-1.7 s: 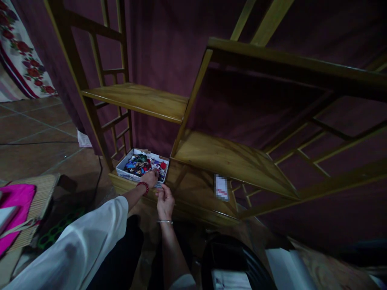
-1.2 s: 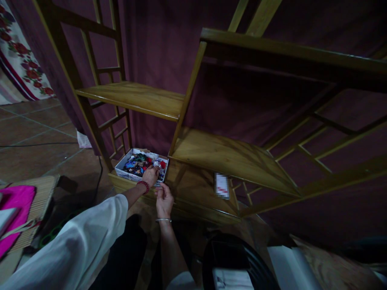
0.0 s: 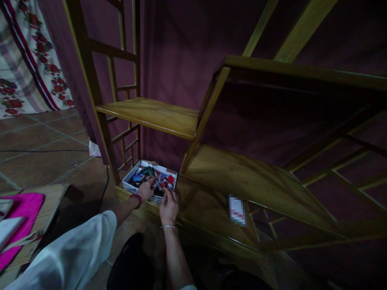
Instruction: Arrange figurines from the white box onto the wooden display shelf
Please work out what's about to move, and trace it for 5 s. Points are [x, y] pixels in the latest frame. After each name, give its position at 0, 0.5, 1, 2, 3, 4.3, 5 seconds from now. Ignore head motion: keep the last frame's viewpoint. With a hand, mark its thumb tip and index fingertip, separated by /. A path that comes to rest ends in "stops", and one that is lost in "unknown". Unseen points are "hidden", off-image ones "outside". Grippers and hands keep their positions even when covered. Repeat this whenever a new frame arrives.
left hand: [152, 188]/[157, 177] [155, 183]/[157, 177] [151, 180]/[152, 176] unknown

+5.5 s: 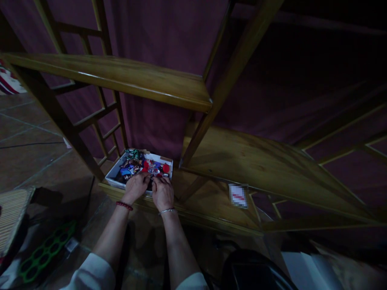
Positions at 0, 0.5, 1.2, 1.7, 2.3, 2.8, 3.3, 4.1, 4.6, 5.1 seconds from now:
left hand: [148, 177]/[151, 175] [151, 173]/[155, 170] [153, 172]/[153, 165] [150, 177]/[150, 172] [149, 180]/[148, 174] [154, 182]/[153, 174] [154, 182]/[152, 177] [145, 186]/[143, 188] [151, 187]/[147, 188] [140, 190]/[138, 191]
right hand: [154, 183]/[152, 179] [155, 182]/[156, 175] [157, 181]/[154, 176] [154, 187]/[152, 184] [151, 191]/[152, 188] [159, 195]/[156, 193] [160, 198]/[156, 198] [156, 197]/[156, 199] [158, 192]/[158, 195] [155, 193]/[155, 196]

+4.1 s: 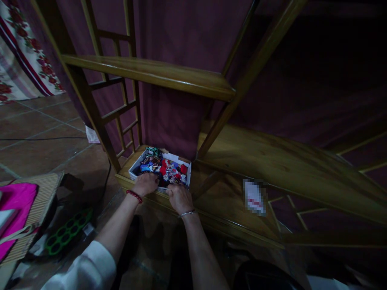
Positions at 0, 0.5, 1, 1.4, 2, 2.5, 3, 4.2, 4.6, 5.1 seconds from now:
clear crystal deer figurine: hidden hidden hidden hidden hidden hidden hidden [173, 172] [167, 240] hidden
left hand: [158, 179]/[156, 182] [164, 181]/[160, 182] [154, 183]/[151, 184] [153, 184]/[154, 184] [155, 180]/[159, 184] [153, 181]/[159, 184] [163, 174]/[164, 174] [163, 184]/[170, 185] outside unknown
right hand: [168, 190]/[168, 193] [171, 186]/[170, 190] [168, 187]/[167, 190] [165, 186]/[164, 187] [167, 185]/[165, 188] [166, 186]/[164, 186] [173, 179]/[167, 175] [165, 187]/[164, 183] [154, 269]/[150, 258] unknown

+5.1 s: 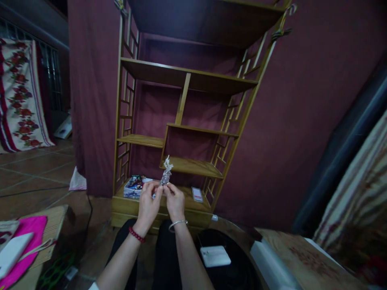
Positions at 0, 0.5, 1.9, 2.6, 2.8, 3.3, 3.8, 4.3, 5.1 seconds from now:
clear crystal deer figurine: [166, 176] [170, 176] [177, 181] [177, 177] stops
left hand: [161, 185]/[162, 183] [168, 188]/[169, 190] [168, 184]/[168, 184] [166, 182]/[166, 182] [169, 183]/[171, 181] [170, 182]/[169, 179] [171, 182]/[169, 179] [174, 181]/[173, 180] [174, 183]/[174, 185]
right hand: [165, 185]/[162, 182] [173, 187]/[168, 184] [174, 186]/[173, 184] [174, 185]/[172, 184] [175, 183]/[172, 183] [173, 184]/[170, 182] [174, 183]/[171, 182] [177, 181]/[175, 180] [176, 183]/[174, 185]

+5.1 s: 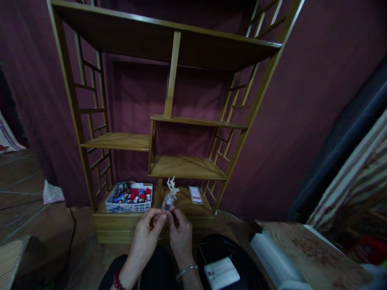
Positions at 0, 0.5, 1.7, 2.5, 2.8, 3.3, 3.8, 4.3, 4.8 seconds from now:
clear crystal deer figurine: [170, 199] [173, 198] [173, 228] [162, 221] [154, 214] [145, 206] [160, 191] [178, 185] [184, 191]
left hand: [166, 215]/[166, 215] [166, 215]/[168, 217] [173, 250]/[170, 234] [162, 239]/[161, 225] [151, 223]/[152, 215] [145, 209]/[145, 200] [153, 201]/[153, 196] [174, 204]/[174, 198] [180, 210]/[179, 208]
right hand: [169, 212]/[166, 213] [172, 212]/[169, 210] [179, 245]/[175, 236] [165, 238]/[163, 233] [157, 224]/[154, 225] [153, 209]/[148, 208] [162, 201]/[158, 198] [182, 197]/[176, 194] [184, 207]/[179, 205]

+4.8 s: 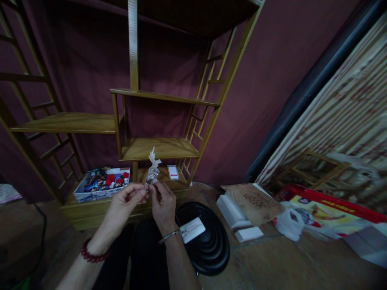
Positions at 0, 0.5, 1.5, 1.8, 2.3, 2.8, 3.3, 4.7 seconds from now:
clear crystal deer figurine: [153, 172] [167, 173] [213, 110] [223, 84] [215, 59] [204, 69] [199, 76] [198, 80]
left hand: [147, 192]/[147, 190] [163, 194]/[162, 192] [210, 127]/[205, 128] [220, 99]/[217, 102] [210, 82]/[215, 78] [200, 79]/[204, 76] [199, 81]/[202, 81] [198, 94]/[206, 88]
right hand: [153, 188]/[148, 186] [168, 188]/[163, 189] [210, 125]/[204, 124] [219, 100]/[213, 101] [212, 78]/[210, 84] [203, 81]/[201, 84] [199, 85]/[199, 88] [197, 91]/[197, 94]

